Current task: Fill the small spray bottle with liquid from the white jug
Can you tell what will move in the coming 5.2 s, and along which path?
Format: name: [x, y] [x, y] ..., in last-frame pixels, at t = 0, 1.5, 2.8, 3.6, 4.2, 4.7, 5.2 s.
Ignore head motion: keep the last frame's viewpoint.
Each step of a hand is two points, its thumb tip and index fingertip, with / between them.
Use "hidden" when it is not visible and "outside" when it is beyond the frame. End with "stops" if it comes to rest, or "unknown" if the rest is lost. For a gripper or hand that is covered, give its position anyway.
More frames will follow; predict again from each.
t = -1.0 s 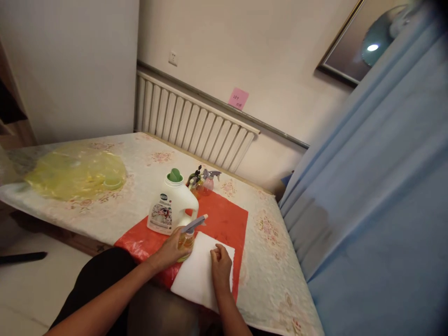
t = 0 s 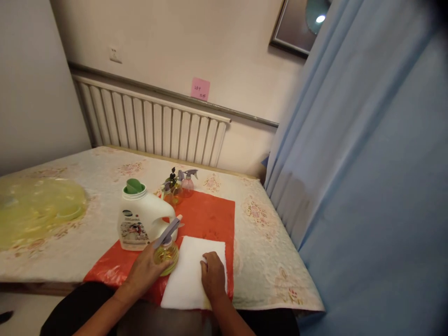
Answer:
yellow spray bottle with grey trigger: [167, 253] hidden [206, 223] stops

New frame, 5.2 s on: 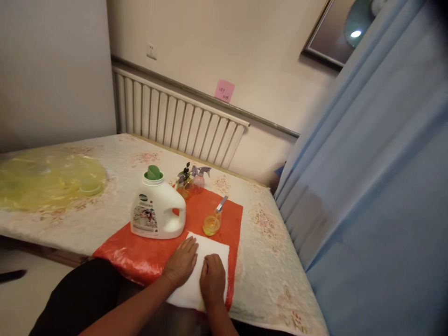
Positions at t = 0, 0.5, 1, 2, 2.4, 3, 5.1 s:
yellow spray bottle with grey trigger: [214, 221] [214, 221] [214, 221] [214, 221] [214, 221] [213, 222] [240, 201]
right hand: [209, 262]/[204, 264] [208, 261]/[203, 264] [207, 262]/[203, 266] [206, 262]/[201, 264] [217, 231]/[217, 231] [216, 209]/[218, 210] [243, 191]/[246, 189]

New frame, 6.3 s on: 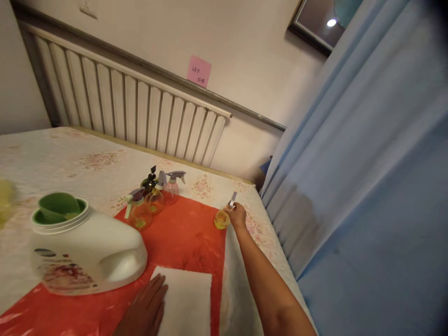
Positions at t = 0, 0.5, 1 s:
right hand: [229, 206]/[232, 203] [202, 266]/[199, 259] [182, 311]/[173, 312]

